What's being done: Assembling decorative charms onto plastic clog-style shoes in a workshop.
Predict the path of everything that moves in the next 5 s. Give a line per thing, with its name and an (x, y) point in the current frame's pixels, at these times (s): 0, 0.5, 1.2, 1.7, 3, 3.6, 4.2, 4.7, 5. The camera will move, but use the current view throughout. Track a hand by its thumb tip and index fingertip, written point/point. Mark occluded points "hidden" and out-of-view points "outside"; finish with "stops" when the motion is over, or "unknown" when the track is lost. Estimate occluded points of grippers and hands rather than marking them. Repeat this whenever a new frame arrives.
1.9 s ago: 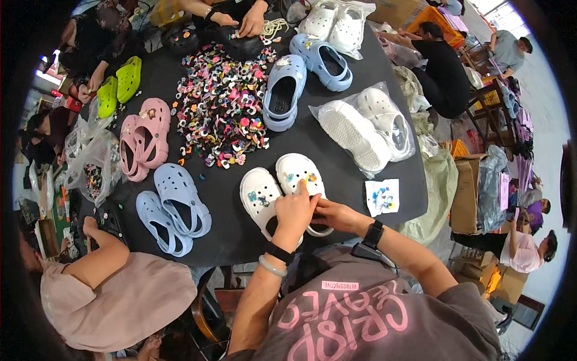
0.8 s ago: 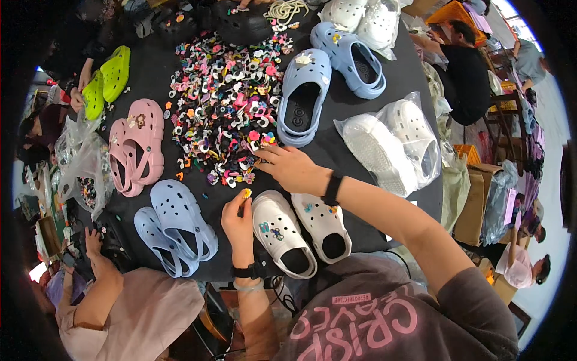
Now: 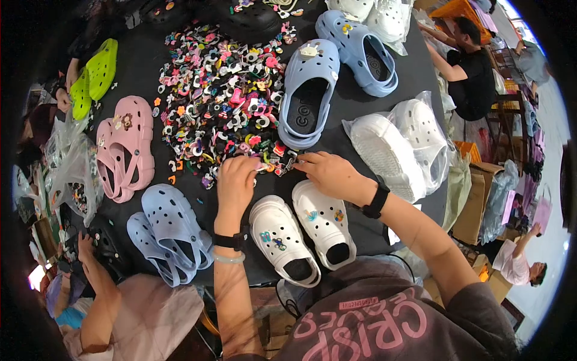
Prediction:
orange round charm: hidden (269, 165) (280, 202) (317, 216) (285, 193) stops
left hand: (256, 170)/(256, 159) (258, 175)/(261, 164) (280, 209)/(279, 203) (321, 231)/(321, 220) (240, 165)/(242, 156) (243, 158)/(242, 136) (252, 172)/(249, 161) (260, 178)/(256, 163) (279, 186)/(276, 176)
right hand: (314, 177)/(298, 166) (329, 175)/(321, 162) (357, 218)/(347, 204) (354, 242)/(345, 231) (347, 185)/(343, 162) (349, 189)/(344, 163) (347, 191)/(343, 163) unknown

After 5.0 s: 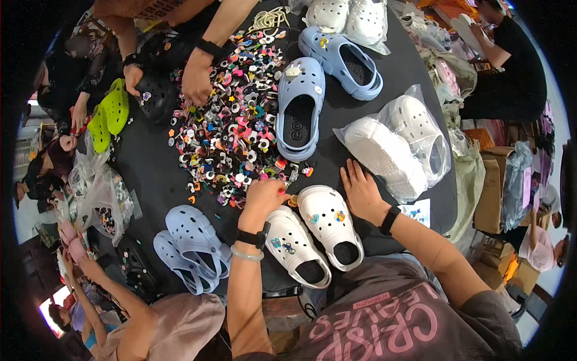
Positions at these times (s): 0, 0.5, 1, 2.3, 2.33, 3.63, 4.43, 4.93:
red strawberry charm: hidden hidden hidden hidden hidden (289, 214) (320, 222) (325, 219)
left hand: (287, 197)/(284, 189) (287, 192)/(285, 187) (247, 201)/(249, 196) (237, 173)/(230, 163) (236, 173)/(230, 162) (280, 212)/(283, 205) (313, 224)/(313, 218) (327, 228)/(326, 221)

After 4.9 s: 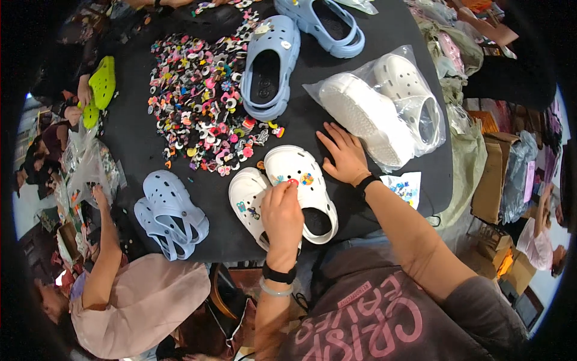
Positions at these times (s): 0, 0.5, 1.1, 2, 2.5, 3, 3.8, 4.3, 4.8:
left hand: (295, 192)/(294, 185) (318, 205)/(296, 186) (308, 213)/(296, 187) (293, 197)/(295, 182) (291, 197)/(294, 181) (292, 197)/(295, 183) (294, 223)/(287, 203) (302, 213)/(289, 191) (302, 211)/(293, 193)

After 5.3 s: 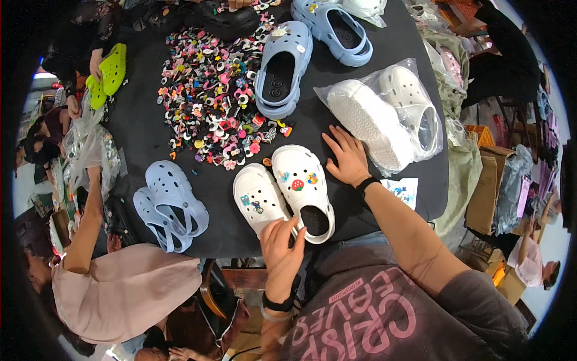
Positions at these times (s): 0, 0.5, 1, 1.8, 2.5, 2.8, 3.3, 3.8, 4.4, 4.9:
blue patterned charm: hidden hidden hidden hidden (225, 103) (217, 147) (249, 199) (264, 193) (269, 203) (249, 170)
left hand: (303, 229)/(296, 222) (237, 144)/(231, 136) (239, 107)/(235, 102) (220, 147)/(215, 136) (223, 106)/(223, 103) (207, 150)/(210, 146) (244, 201)/(242, 198) (261, 194)/(257, 192) (267, 209)/(263, 206) (246, 175)/(240, 170)

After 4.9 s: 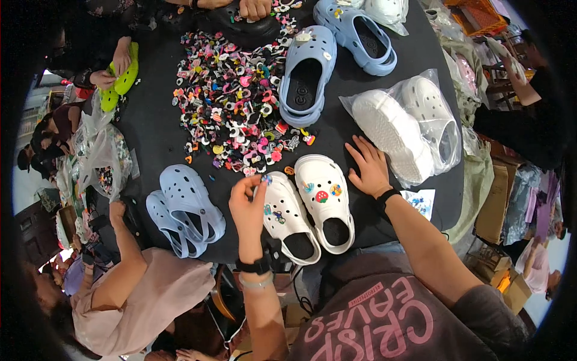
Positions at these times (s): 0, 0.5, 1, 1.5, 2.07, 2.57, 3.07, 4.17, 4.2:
pink round charm: hidden hidden hidden hidden (225, 131) (226, 153) (237, 144) hidden hidden
left hand: (265, 184)/(258, 179) (237, 139)/(230, 130) (217, 166)/(210, 156) (240, 165)/(234, 156) (227, 136)/(220, 129) (222, 158)/(223, 151) (240, 155)/(231, 145) (216, 175)/(216, 165) (218, 179)/(218, 171)

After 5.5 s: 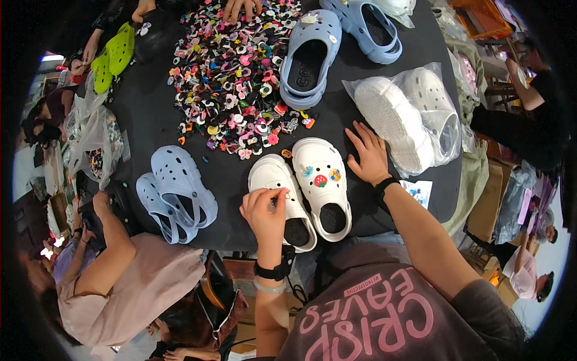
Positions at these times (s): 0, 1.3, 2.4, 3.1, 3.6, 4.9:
small white and orange charm: (284, 191) (284, 193) (267, 208) (267, 207) (265, 204) (261, 208)
left hand: (285, 192)/(279, 191) (289, 203)/(284, 195) (272, 220)/(268, 212) (274, 215)/(268, 209) (268, 218)/(264, 205) (268, 214)/(256, 204)

